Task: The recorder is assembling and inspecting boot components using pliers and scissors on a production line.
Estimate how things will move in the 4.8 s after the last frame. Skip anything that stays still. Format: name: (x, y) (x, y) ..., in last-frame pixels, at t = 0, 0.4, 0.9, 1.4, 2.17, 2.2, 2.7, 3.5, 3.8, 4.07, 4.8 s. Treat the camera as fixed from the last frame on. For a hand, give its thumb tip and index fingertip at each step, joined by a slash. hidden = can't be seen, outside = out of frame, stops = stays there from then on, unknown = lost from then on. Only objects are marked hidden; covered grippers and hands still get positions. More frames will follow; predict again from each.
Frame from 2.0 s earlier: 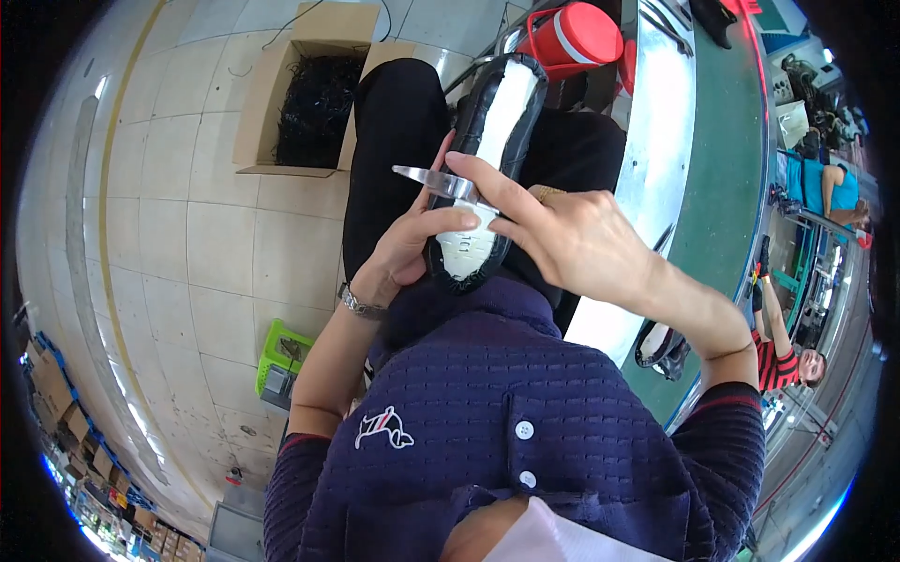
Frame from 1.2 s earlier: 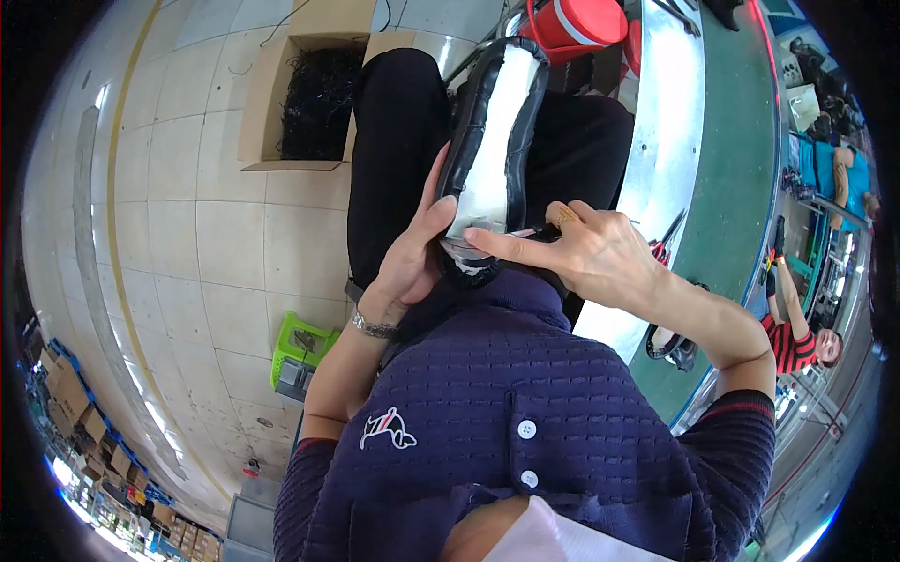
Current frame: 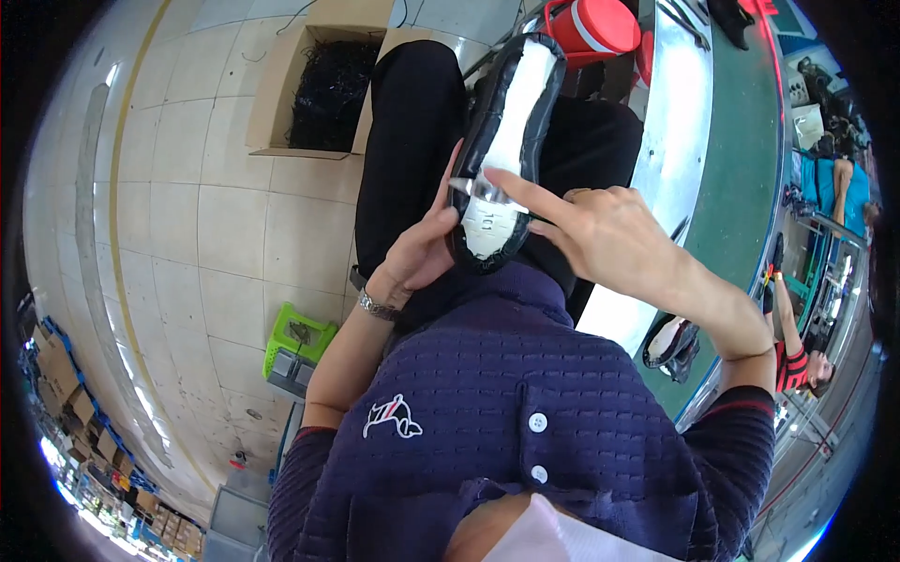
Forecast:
black leather ankle boot: (506, 149) (501, 147) (503, 148) (500, 147) (496, 164) (500, 163) (494, 154) (490, 156) (497, 152) (527, 149) (561, 104)
green-handled lasting pliers: (503, 198) (505, 228) (476, 251) (490, 245) (533, 45) (532, 54) (560, 81) (585, 91) (626, 119) (635, 203) (648, 229)
left hand: (462, 215)/(465, 157) (451, 195)/(456, 155) (502, 267)/(448, 161) (497, 272)/(458, 176) (508, 200)/(478, 132) (511, 202)/(480, 130) (509, 207)/(471, 132) (508, 145)/(495, 122) (523, 180)/(495, 123) (523, 232)/(498, 96) (666, 176)/(634, 118)
right hand: (550, 227)/(498, 183) (565, 235)/(486, 226) (522, 258)/(455, 235) (542, 247)/(472, 223) (559, 88)/(525, 30) (556, 81)/(523, 26) (591, 120)/(562, 59) (575, 135)/(580, 70) (626, 151)/(616, 112) (636, 200)/(614, 189) (643, 230)/(592, 203)

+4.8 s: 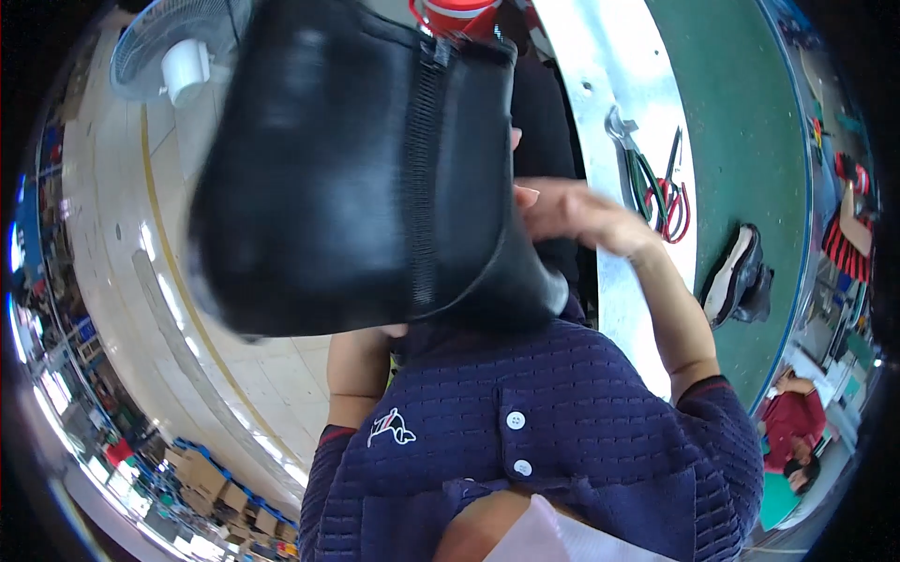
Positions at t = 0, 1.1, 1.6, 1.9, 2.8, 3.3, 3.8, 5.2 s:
black leather ankle boot: (366, 176) (735, 127) (743, 130) stops
black leather ankle boot: outside outside outside hidden outside (623, 68) (346, 218) (401, 191)
green-handled lasting pliers: (634, 162) (634, 162) (634, 162) (634, 162) (634, 162) (634, 162) (625, 153) (428, 131)
right hand: (569, 204)/(518, 196) (726, 149)/(737, 157) outside unknown

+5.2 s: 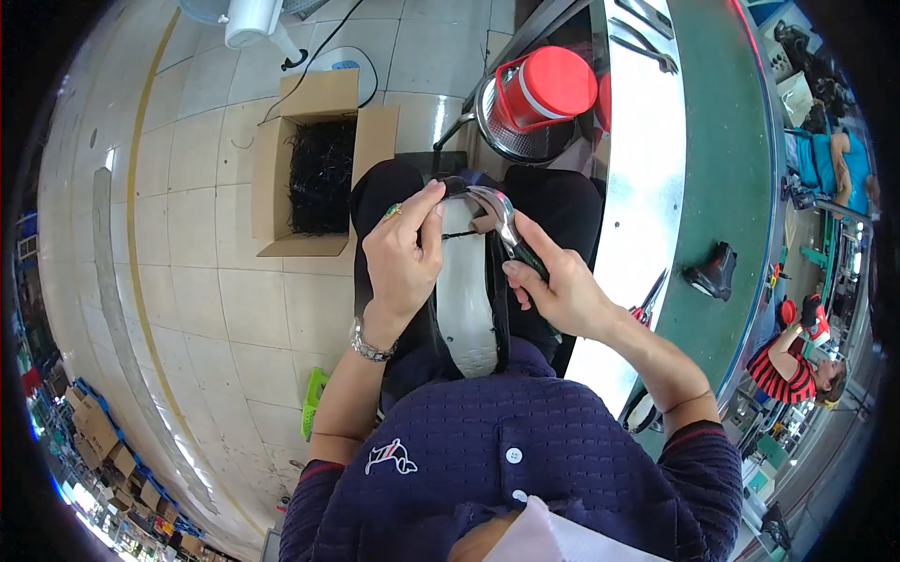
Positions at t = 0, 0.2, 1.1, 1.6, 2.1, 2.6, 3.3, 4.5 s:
green-handled lasting pliers: (515, 244) (516, 245) (489, 195) (620, 231) (627, 244) (627, 244) (627, 244) (633, 249)
red-handled scissors: (645, 305) (645, 305) (645, 305) (645, 305) (639, 317) (592, 311) (579, 296) (625, 331)
left hand: (435, 208)/(438, 187) (432, 214)/(440, 192) (431, 218)/(423, 199) (456, 175)/(463, 165) (441, 166)/(453, 161) (437, 246)/(422, 203) (434, 231)/(433, 220) (381, 170)/(397, 149)
right hand: (510, 269)/(504, 215) (516, 270)/(511, 213) (497, 230)/(484, 158) (604, 245)/(629, 215) (633, 309)/(651, 308) (607, 355)/(575, 324) (559, 312)/(558, 326) (629, 249)/(619, 234)

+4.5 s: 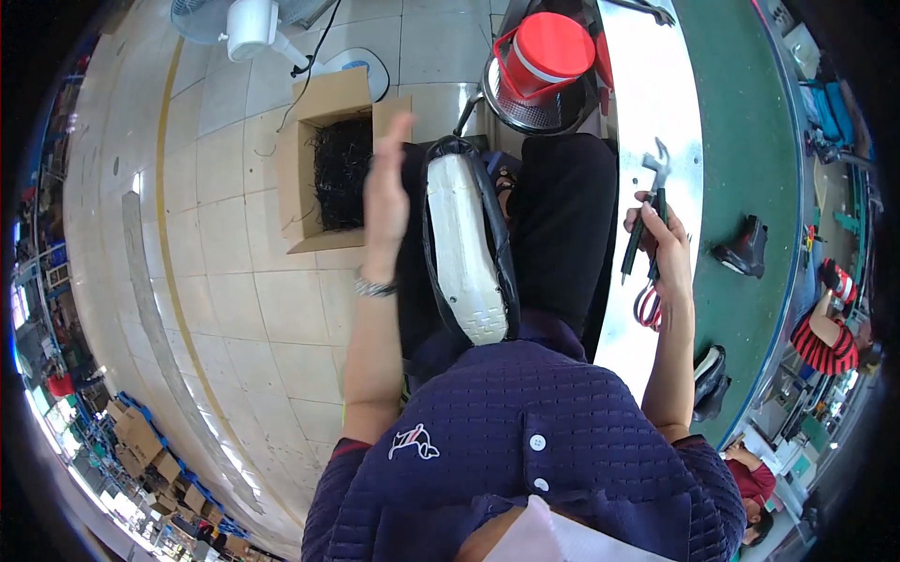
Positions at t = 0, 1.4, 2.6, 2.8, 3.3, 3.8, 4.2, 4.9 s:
black leather ankle boot: (468, 242) (533, 159) (518, 161) (530, 157) (521, 156) (515, 157) (530, 165) (513, 165)
green-handled lasting pliers: (652, 204) (521, 191) (469, 181) (463, 188) (618, 239) (598, 179) (589, 186) (595, 150)
left hand: (378, 146)/(396, 128) (434, 165)/(447, 153) (470, 213)/(449, 151) (477, 222)/(455, 153) (550, 142)/(542, 105) (541, 110)/(512, 96) (546, 207)/(547, 124) (545, 201)/(546, 144)
right hand: (648, 203)/(636, 190) (529, 228)/(508, 168) (514, 199)/(461, 147) (501, 211)/(459, 149) (612, 255)/(623, 208) (599, 205)/(599, 149) (588, 211)/(590, 161) (603, 174)/(603, 117)

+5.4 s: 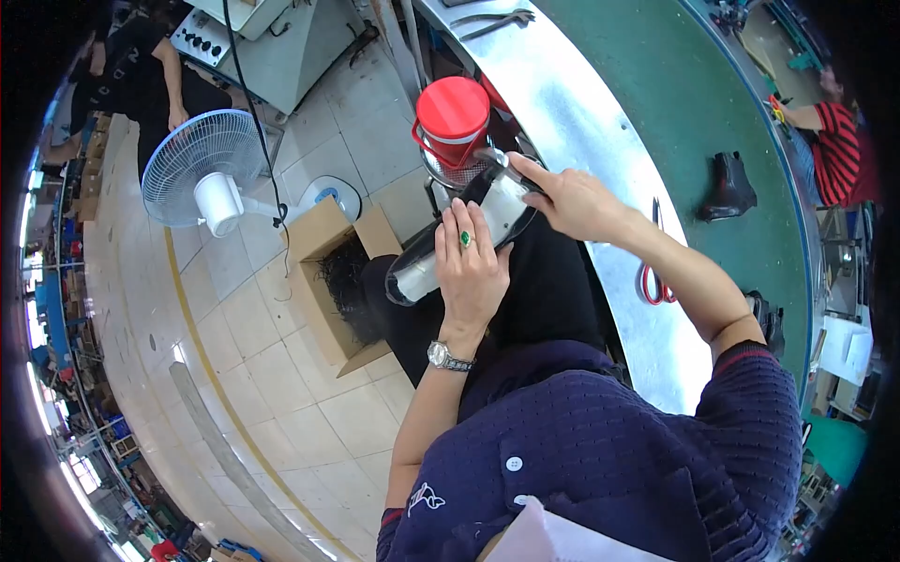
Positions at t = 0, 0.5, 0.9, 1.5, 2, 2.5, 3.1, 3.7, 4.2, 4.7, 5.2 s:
black leather ankle boot: (464, 235) (459, 236) (459, 234) (463, 227) (465, 230) (457, 233) (454, 233) (453, 261) (443, 326) (449, 323) (452, 317)
green-handled lasting pliers: (520, 177) (493, 181) (503, 182) (516, 233) (480, 206) (465, 205) (447, 225) (468, 180) (448, 316) (456, 356) (482, 350)
left hand: (500, 246)/(466, 206) (504, 235)/(469, 204) (504, 233)/(471, 202) (456, 234)/(434, 195) (466, 263)/(446, 225) (464, 260)/(448, 232) (440, 285)/(411, 246) (442, 302)/(365, 243) (430, 352)/(421, 340) (447, 361)/(430, 348) (420, 327)/(425, 290)
right hand: (525, 191)/(509, 146) (513, 204)/(489, 159) (520, 205)/(494, 157) (515, 253)/(497, 222) (507, 221)/(471, 179) (488, 237)/(450, 191) (470, 260)/(435, 212) (488, 202)/(461, 165) (482, 330)/(438, 296) (498, 357)/(444, 342) (514, 357)/(455, 346)

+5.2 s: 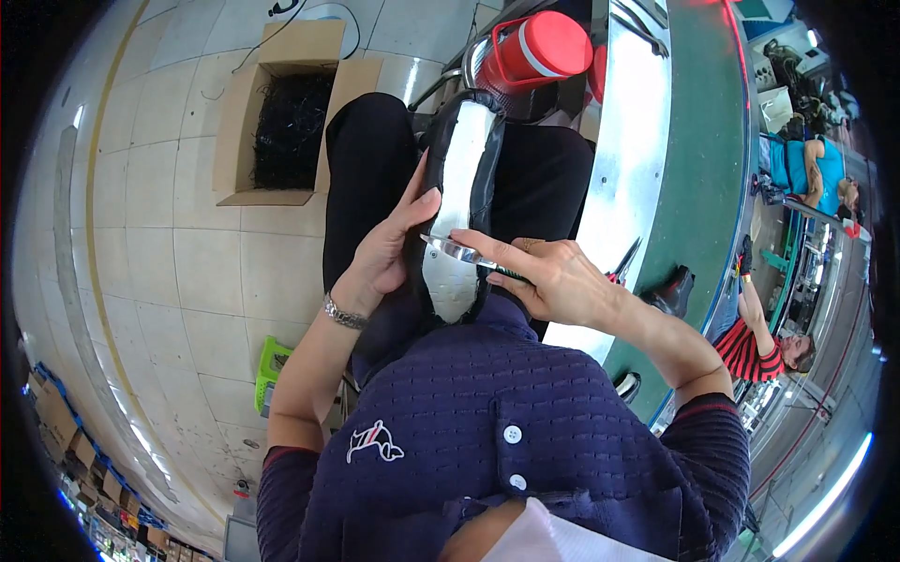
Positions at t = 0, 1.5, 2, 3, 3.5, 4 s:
green-handled lasting pliers: (478, 259) (461, 185) (465, 212) (471, 286) (449, 253) (490, 259)
left hand: (433, 190)/(435, 158) (447, 220)/(425, 158) (440, 232)/(425, 161) (445, 241)/(418, 182) (443, 261)/(439, 221) (390, 251)/(421, 208)
right hand: (499, 285)/(459, 236) (493, 214)/(456, 153) (494, 239)/(457, 183) (524, 286)/(454, 260) (493, 257)/(431, 227) (545, 261)/(468, 247)

